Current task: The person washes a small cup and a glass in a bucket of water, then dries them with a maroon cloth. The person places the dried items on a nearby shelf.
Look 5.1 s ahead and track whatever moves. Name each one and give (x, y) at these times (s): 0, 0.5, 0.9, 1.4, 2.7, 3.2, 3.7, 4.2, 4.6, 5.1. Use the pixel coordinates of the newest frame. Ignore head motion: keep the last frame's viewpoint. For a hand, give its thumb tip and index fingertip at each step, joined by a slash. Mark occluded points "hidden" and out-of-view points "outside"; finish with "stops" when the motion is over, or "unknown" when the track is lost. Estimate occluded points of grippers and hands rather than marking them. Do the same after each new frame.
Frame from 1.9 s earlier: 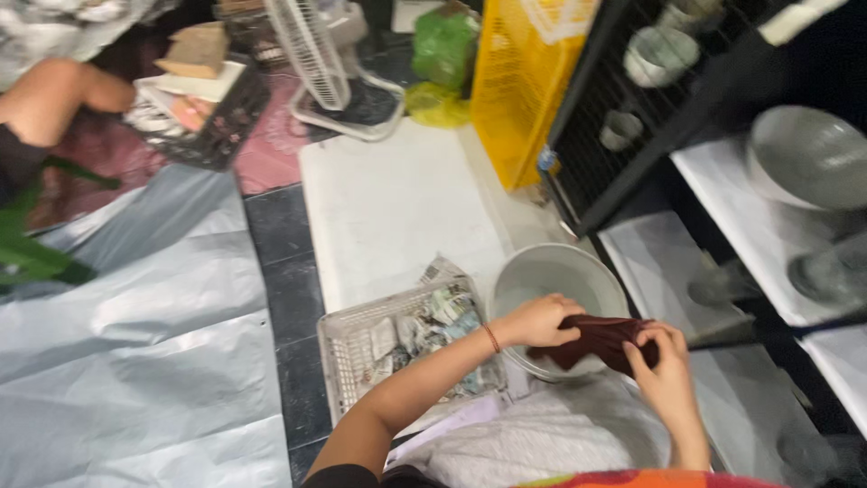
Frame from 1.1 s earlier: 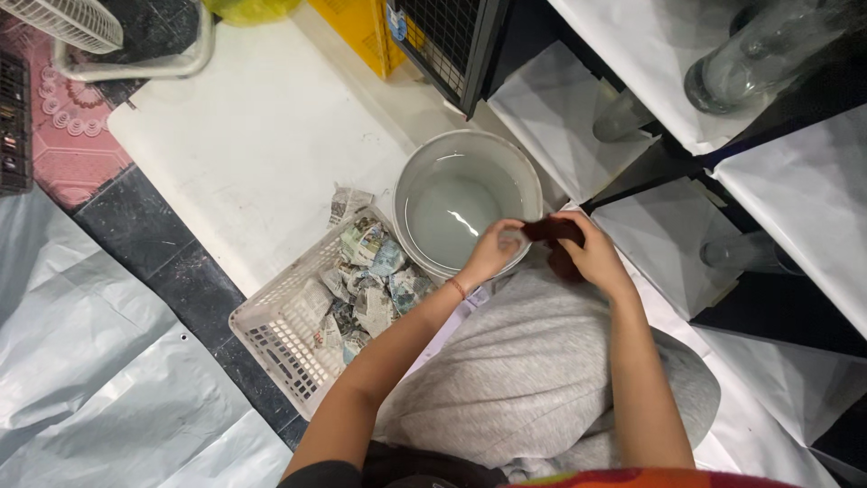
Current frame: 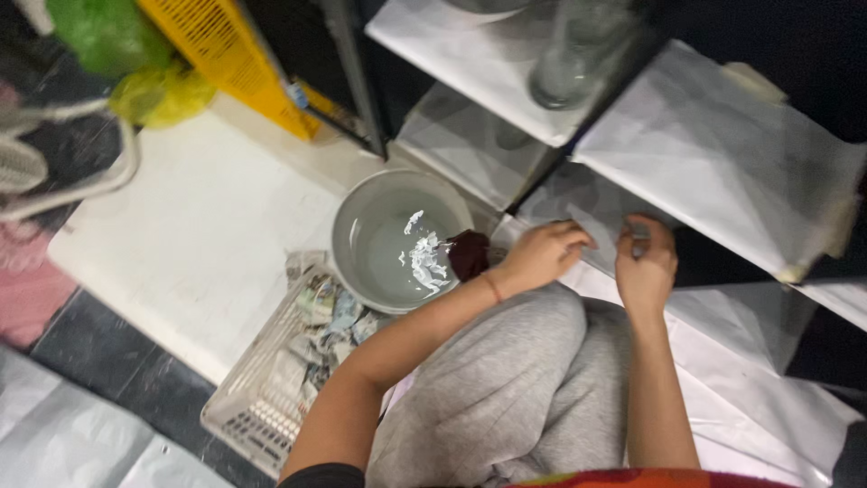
clear ribbed drinking glass: (642, 239) (643, 244) (637, 253) (472, 263) (416, 250) (414, 256) (410, 246) (420, 257) (420, 264) (412, 252)
left hand: (579, 247)/(592, 234) (626, 273)/(650, 231) (616, 277)/(630, 252) (475, 310)/(445, 241) (406, 264)/(383, 237) (408, 261)/(394, 232) (400, 258)/(386, 227) (406, 253)/(393, 243) (410, 274)/(406, 265) (397, 256)/(395, 250)
right hand: (624, 233)/(632, 219) (642, 256)/(640, 254) (637, 285)/(632, 279) (463, 322)/(459, 309) (409, 244)/(410, 234) (393, 242)/(389, 251) (396, 242)/(406, 242) (408, 250)/(409, 241) (418, 270)/(417, 263) (405, 248)/(406, 234)

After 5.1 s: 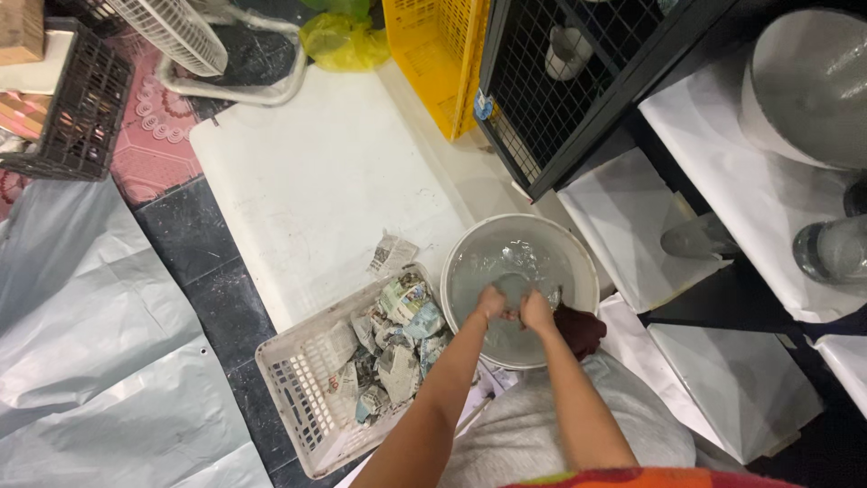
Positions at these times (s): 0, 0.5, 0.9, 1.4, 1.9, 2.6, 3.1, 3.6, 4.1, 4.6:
clear ribbed drinking glass: (511, 291) (507, 297) (509, 299) (511, 296) (506, 308) (536, 298) (515, 315) (518, 295) (504, 310) (508, 291)
left hand: (508, 297)/(506, 288) (506, 300)/(504, 293) (510, 297)/(512, 287) (504, 289)/(500, 286) (524, 290)/(514, 300) (541, 331)/(526, 297) (524, 313)/(535, 310) (519, 319)/(502, 284) (511, 323)/(497, 286) (473, 254)/(487, 255)
right hand: (521, 294)/(526, 280) (523, 297)/(519, 280) (520, 294)/(525, 294) (508, 314)/(509, 311) (527, 275)/(527, 293) (528, 271)/(561, 265) (542, 259)/(539, 284) (528, 293)/(539, 272) (517, 290)/(515, 292) (542, 277)/(530, 284)

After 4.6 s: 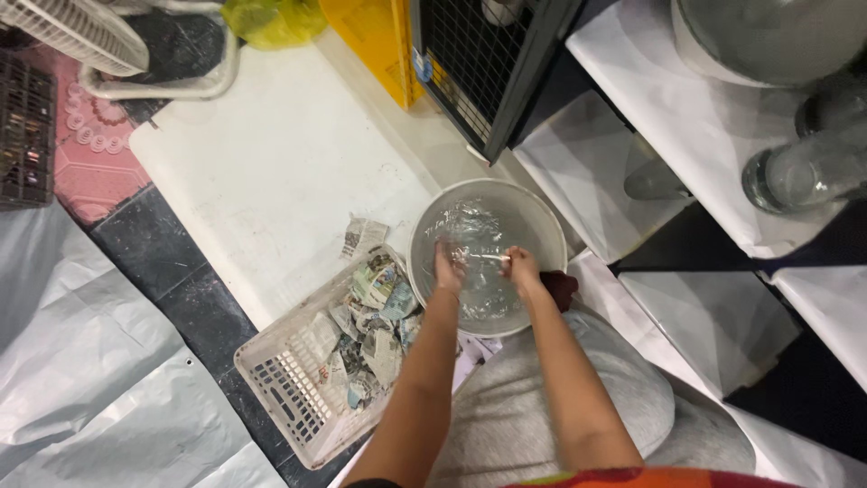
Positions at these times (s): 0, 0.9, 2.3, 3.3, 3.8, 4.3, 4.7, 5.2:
maroon cloth: (559, 287) (559, 287) (562, 302) (555, 368) (485, 311) (473, 282) (482, 294) (513, 326)
clear ribbed drinking glass: (481, 262) (480, 273) (476, 242) (498, 277) (470, 280) (465, 266) (480, 267) (476, 282)
left hand: (441, 229)/(456, 228) (444, 236)/(455, 246) (498, 261)/(472, 219) (468, 246)/(496, 241) (467, 263)/(486, 263) (480, 261)/(497, 263) (490, 265)/(511, 271) (459, 249)/(479, 254)
right hand: (513, 243)/(503, 252) (493, 264)/(482, 264) (541, 317)/(546, 282) (569, 362)/(602, 339) (510, 346)/(490, 303) (487, 312)/(484, 272) (495, 333)/(494, 291) (531, 341)/(531, 310)

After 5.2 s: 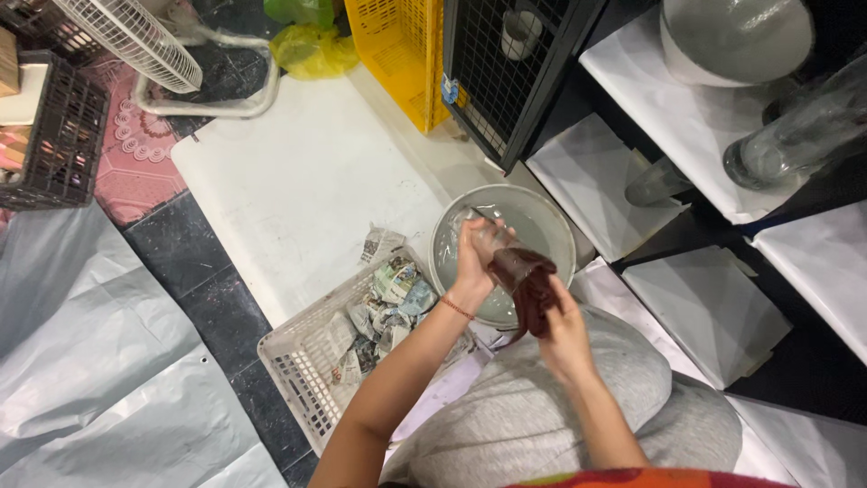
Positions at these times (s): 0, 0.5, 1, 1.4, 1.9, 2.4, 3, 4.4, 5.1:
maroon cloth: (527, 285) (604, 297) (635, 246) (509, 304) (511, 282) (543, 289) (541, 257) (515, 264) (604, 247)
clear ribbed drinking glass: (494, 248) (487, 245) (497, 261) (515, 265) (516, 269) (532, 255) (534, 250) (511, 254) (466, 269)
left hand: (480, 217)/(497, 223) (460, 216)/(480, 219) (473, 230)/(494, 236) (497, 261)/(519, 252) (503, 280)/(526, 252) (534, 272)/(563, 247) (518, 269)/(542, 222) (510, 308)/(522, 261) (467, 317)/(468, 287)
right hand: (543, 299)/(543, 274) (621, 277)/(604, 259) (622, 228)/(625, 180) (504, 382)/(508, 343) (529, 327)/(554, 266) (543, 315)/(567, 264) (551, 290)/(557, 230) (552, 254)/(516, 236) (590, 251)/(589, 226)

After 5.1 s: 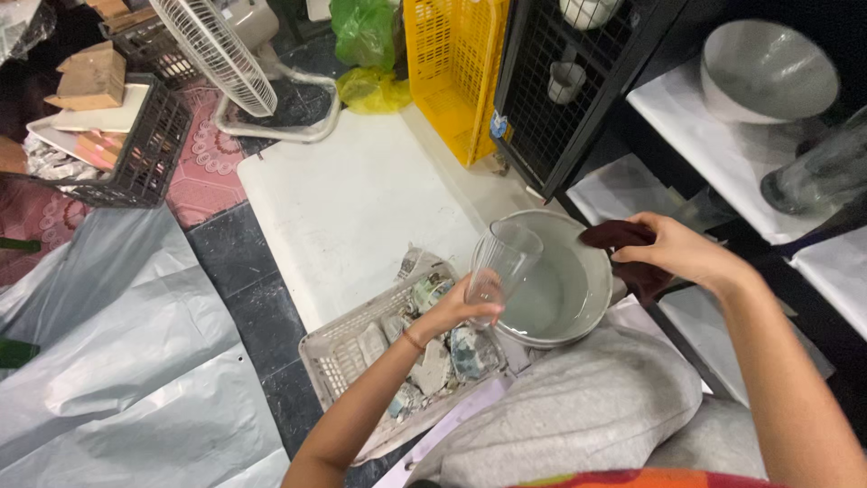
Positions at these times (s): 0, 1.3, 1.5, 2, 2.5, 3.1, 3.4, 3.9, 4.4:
maroon cloth: (630, 255) (512, 280) (520, 288) (509, 297) (516, 279) (561, 259) (554, 262) (520, 276) (527, 270)
clear ribbed drinking glass: (500, 268) (530, 264) (532, 260) (522, 265) (531, 254) (596, 229) (568, 240) (518, 245) (532, 253)
left hand: (498, 311)/(500, 286) (535, 312)/(533, 278) (540, 307)/(537, 269) (497, 302)/(517, 281) (510, 312)/(497, 264) (444, 261)/(445, 250) (541, 294)/(508, 257) (513, 326)/(524, 278) (518, 277)/(493, 248)
right hand: (617, 256)/(616, 237) (512, 275)/(562, 245) (517, 254)/(545, 227) (548, 283)/(518, 238) (504, 259)/(529, 239) (565, 229)/(624, 220) (521, 255)/(573, 238) (488, 293)/(509, 238) (479, 262)/(547, 243)

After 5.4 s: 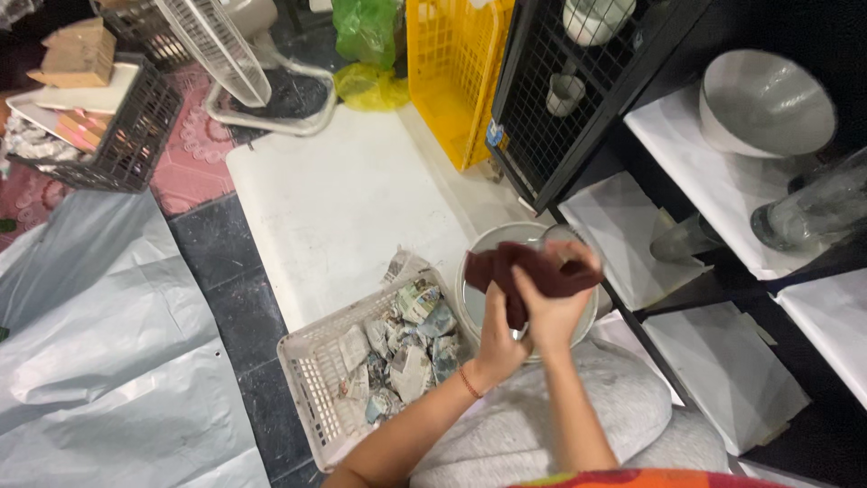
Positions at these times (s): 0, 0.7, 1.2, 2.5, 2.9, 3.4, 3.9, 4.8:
maroon cloth: (528, 275) (568, 279) (638, 241) (497, 307) (524, 320) (519, 326) (535, 320) (520, 343)
clear ribbed drinking glass: (553, 260) (528, 267) (509, 293) (496, 294) (503, 308) (509, 309) (535, 309) (478, 302)
left hand: (536, 323)/(510, 280) (543, 321)/(538, 269) (504, 327)/(496, 280) (460, 278)/(480, 260) (454, 319)/(481, 283) (470, 339)/(497, 297) (488, 305)/(511, 276) (485, 321)/(479, 277)
right hand: (515, 269)/(569, 244) (581, 254)/(573, 228) (640, 236)/(664, 211) (482, 303)/(481, 288) (513, 338)/(491, 316) (519, 337)/(515, 320) (541, 302)/(540, 295) (496, 330)/(509, 324)

